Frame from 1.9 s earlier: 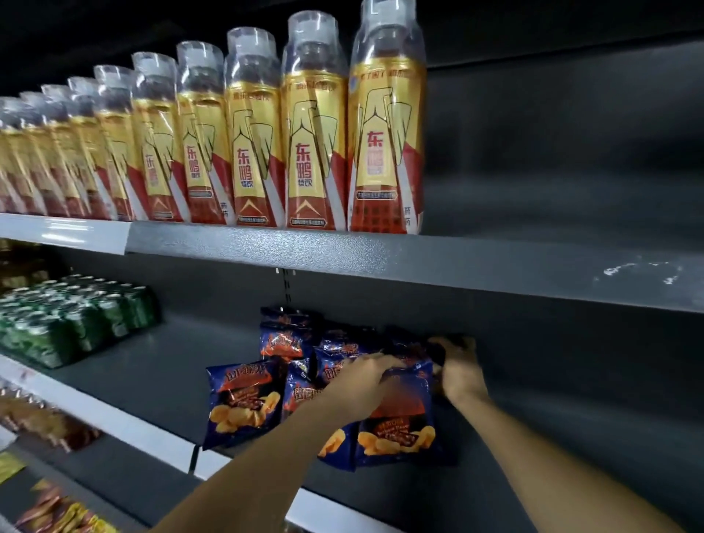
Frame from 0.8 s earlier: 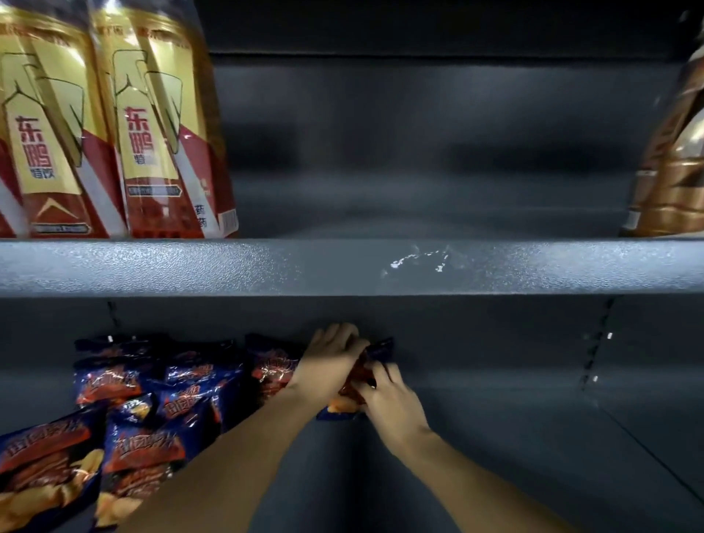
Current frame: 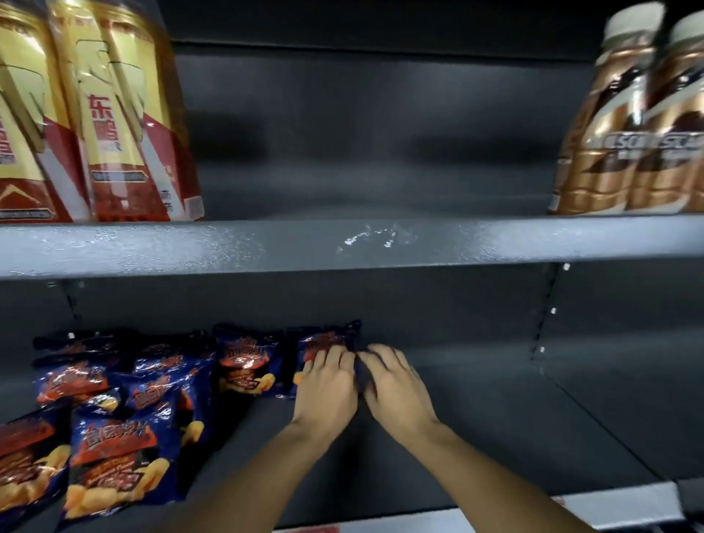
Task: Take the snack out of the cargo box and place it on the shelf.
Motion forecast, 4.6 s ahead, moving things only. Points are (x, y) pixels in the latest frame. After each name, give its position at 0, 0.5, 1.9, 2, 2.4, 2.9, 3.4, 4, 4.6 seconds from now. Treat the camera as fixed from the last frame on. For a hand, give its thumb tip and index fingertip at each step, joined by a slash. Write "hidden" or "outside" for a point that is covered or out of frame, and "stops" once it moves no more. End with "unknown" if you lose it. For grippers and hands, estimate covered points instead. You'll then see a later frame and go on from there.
left hand: (347, 384)/(351, 363) outside outside outside outside outside outside outside outside
right hand: (371, 388)/(358, 356) outside outside outside outside outside outside outside outside

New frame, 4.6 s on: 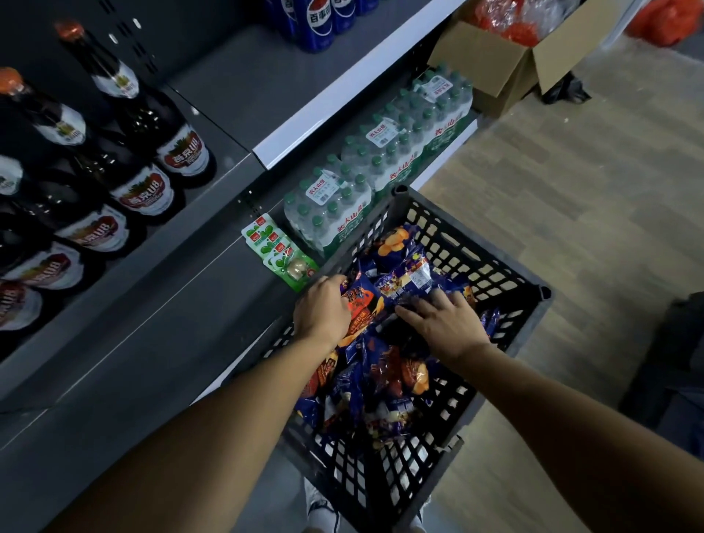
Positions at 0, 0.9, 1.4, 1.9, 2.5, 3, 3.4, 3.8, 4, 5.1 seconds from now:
blue chip bag: (357, 308) (361, 288) (303, 258) outside hidden hidden hidden hidden hidden hidden
blue chip bag: (416, 324) (409, 324) (440, 296) (191, 320) hidden hidden hidden hidden hidden hidden
left hand: (340, 294)/(340, 270) (353, 264)/(368, 236) (283, 193)/(307, 158) outside unknown
right hand: (420, 341)/(397, 297) (400, 284)/(413, 278) (410, 207)/(426, 187) (30, 125)/(125, 123) unknown

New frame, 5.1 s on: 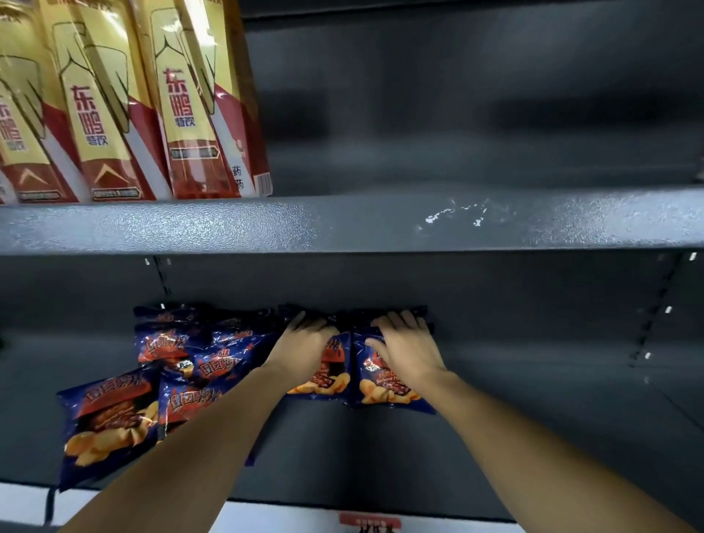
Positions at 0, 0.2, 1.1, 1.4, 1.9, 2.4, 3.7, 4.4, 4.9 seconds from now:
blue chip bag: (392, 371) (389, 372) (395, 387) (381, 362) (384, 367) (395, 367) hidden hidden hidden
left hand: (310, 343)/(339, 325) (315, 345)/(335, 329) (327, 384)/(331, 326) (314, 389)/(324, 334) (337, 370)/(329, 317) (426, 363)/(420, 329) unknown
right hand: (373, 349)/(385, 336) (370, 346)/(383, 333) (381, 411)/(379, 339) (377, 400)/(379, 333) (353, 377)/(369, 314) (447, 370)/(456, 343) unknown

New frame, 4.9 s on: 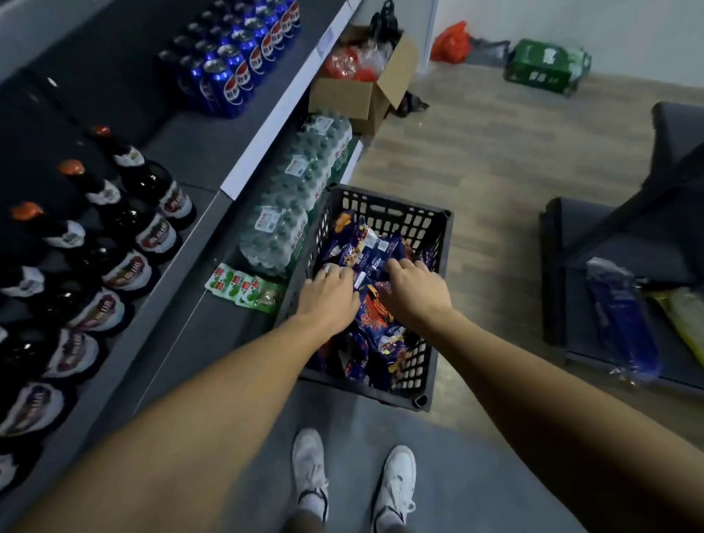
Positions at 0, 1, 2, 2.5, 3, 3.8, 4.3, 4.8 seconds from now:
blue chip bag: hidden (366, 304) (359, 270) (359, 269) (349, 271) (345, 267) (348, 243) (324, 191)
blue chip bag: hidden (418, 257) (418, 258) (413, 256) (410, 265) (397, 264) (409, 249) (429, 198)
left hand: (357, 288)/(347, 270) (363, 279)/(370, 263) (352, 258)/(351, 240) (352, 260)/(352, 244) (345, 260)/(344, 243) (341, 255)/(342, 243) (349, 227)/(352, 209) (323, 168)/(335, 146)
right hand: (378, 284)/(387, 266) (382, 288)/(379, 268) (409, 267)/(418, 266) (406, 263)/(420, 259) (413, 264)/(422, 236) (399, 249)/(395, 239) (424, 223)/(418, 220) (382, 161)/(410, 150)

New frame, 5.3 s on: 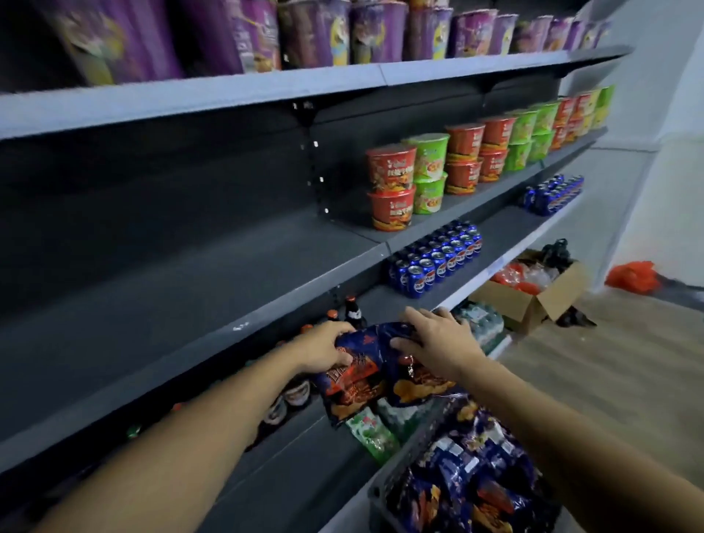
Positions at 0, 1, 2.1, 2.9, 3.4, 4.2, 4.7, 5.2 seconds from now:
blue chip bag: (416, 366) hidden hidden outside outside hidden hidden hidden

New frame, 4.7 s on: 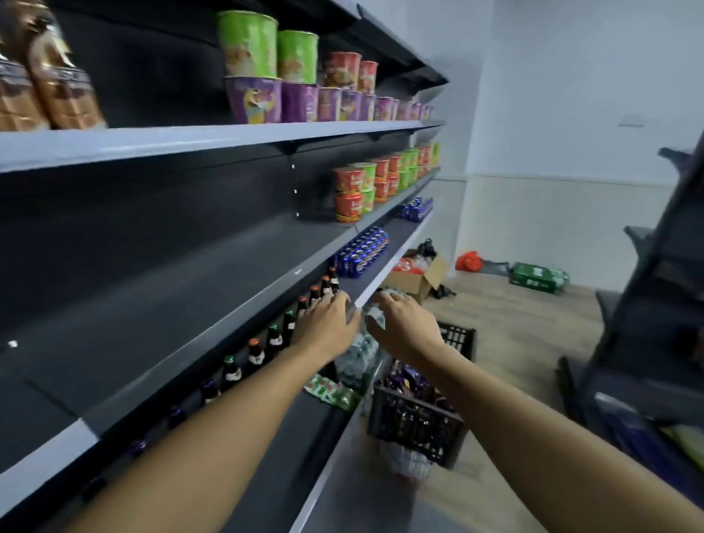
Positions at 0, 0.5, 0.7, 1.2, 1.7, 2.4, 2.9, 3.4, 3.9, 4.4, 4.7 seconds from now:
blue chip bag: hidden hidden hidden (405, 377) (405, 377) (404, 391) (407, 358) (411, 353) (420, 277) (410, 248) (395, 241)
blue chip bag: hidden hidden hidden hidden (441, 389) (441, 389) (427, 381) (431, 372) (441, 281) (434, 247) (416, 230)
left hand: (359, 307)/(346, 307) (438, 286)/(428, 283) (426, 280)/(419, 273) (422, 316)/(415, 311) (416, 355)/(409, 353) (407, 384)/(398, 375) (411, 352)/(407, 342) (415, 352)/(412, 341) (424, 281)/(419, 270) (416, 252)/(410, 242) (398, 243)/(388, 234)
right hand: (367, 315)/(373, 302) (446, 292)/(452, 281) (446, 283)/(452, 274) (438, 314)/(443, 310) (436, 339)/(441, 337) (433, 360)/(438, 359) (418, 372)/(432, 375) (435, 371)/(431, 358) (455, 286)/(451, 279) (444, 250)/(441, 242) (422, 240)/(418, 228)

